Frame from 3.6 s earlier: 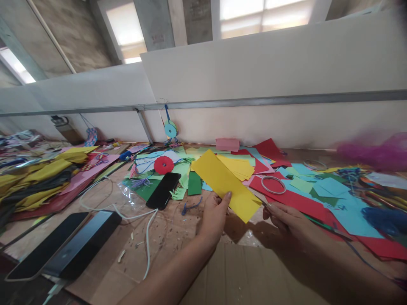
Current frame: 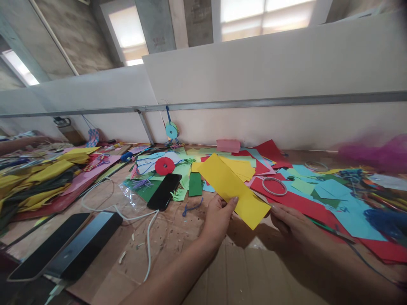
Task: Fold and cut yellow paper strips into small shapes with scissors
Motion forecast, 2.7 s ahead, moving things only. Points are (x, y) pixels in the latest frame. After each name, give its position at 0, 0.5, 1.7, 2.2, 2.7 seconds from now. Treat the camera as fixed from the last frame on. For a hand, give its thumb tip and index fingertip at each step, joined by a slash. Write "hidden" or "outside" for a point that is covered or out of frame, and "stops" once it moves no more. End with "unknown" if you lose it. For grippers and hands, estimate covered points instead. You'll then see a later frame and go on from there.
yellow paper strip: (234, 191) (238, 193) (238, 194) (243, 201) (245, 204)
left hand: (241, 197)/(240, 192) (244, 200)/(243, 194) (244, 200)/(242, 195) (248, 205)/(248, 203) (249, 206)/(247, 204)
right hand: (273, 205)/(280, 226) (272, 210)/(276, 226) (271, 208)/(271, 223) (270, 208)/(259, 206) (272, 206)/(261, 204)

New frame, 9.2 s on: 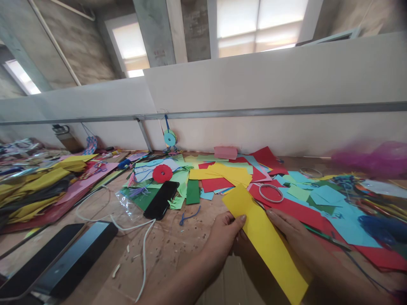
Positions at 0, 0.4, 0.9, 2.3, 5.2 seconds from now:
yellow paper strip: (265, 241) (269, 244) (271, 247) (274, 251) (252, 224)
scissors: (264, 208) (264, 209) (265, 208) (266, 210) (277, 209)
left hand: (250, 216)/(253, 218) (251, 218)/(255, 226) (255, 222)/(259, 228) (265, 235)/(270, 245) (246, 213)/(248, 210)

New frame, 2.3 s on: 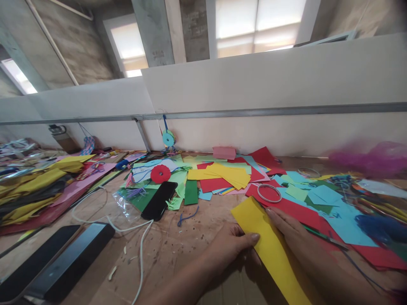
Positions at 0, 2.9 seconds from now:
yellow paper strip: (272, 252) (250, 224)
scissors: (264, 210) (275, 209)
left hand: (263, 236)/(268, 245) (244, 214)/(246, 211)
right hand: (271, 211)/(260, 209) (262, 215)/(265, 213)

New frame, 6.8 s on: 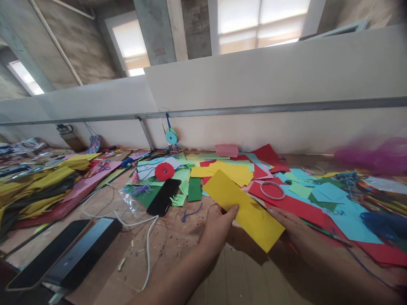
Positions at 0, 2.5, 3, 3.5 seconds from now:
yellow paper strip: (243, 209) (237, 178) hidden hidden
scissors: (266, 208) (277, 197) stops
stack of yellow paper strips: (228, 171) (228, 171) (232, 180) (225, 175)
left hand: (240, 205)/(240, 202) (234, 174)/(238, 166) (233, 182)/(234, 173) (224, 170)/(222, 167)
right hand: (270, 211)/(263, 209) (276, 197)/(271, 204) stops

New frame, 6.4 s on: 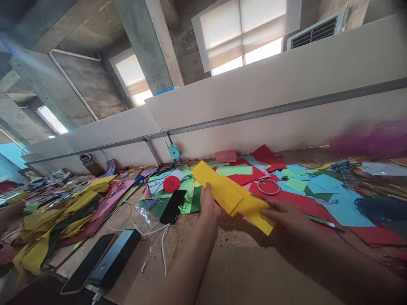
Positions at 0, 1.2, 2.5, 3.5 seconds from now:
scissors: (270, 205) (275, 198) (286, 205) (286, 205)
stack of yellow paper strips: (231, 198) (228, 193) (236, 205) (243, 202)
left hand: (208, 184)/(209, 182) (223, 187)/(221, 183) (243, 206)/(244, 204) (218, 191)/(218, 185)
right hand: (261, 206)/(258, 205) (276, 184)/(289, 201) (252, 199)/(248, 192) (256, 200)/(258, 191)

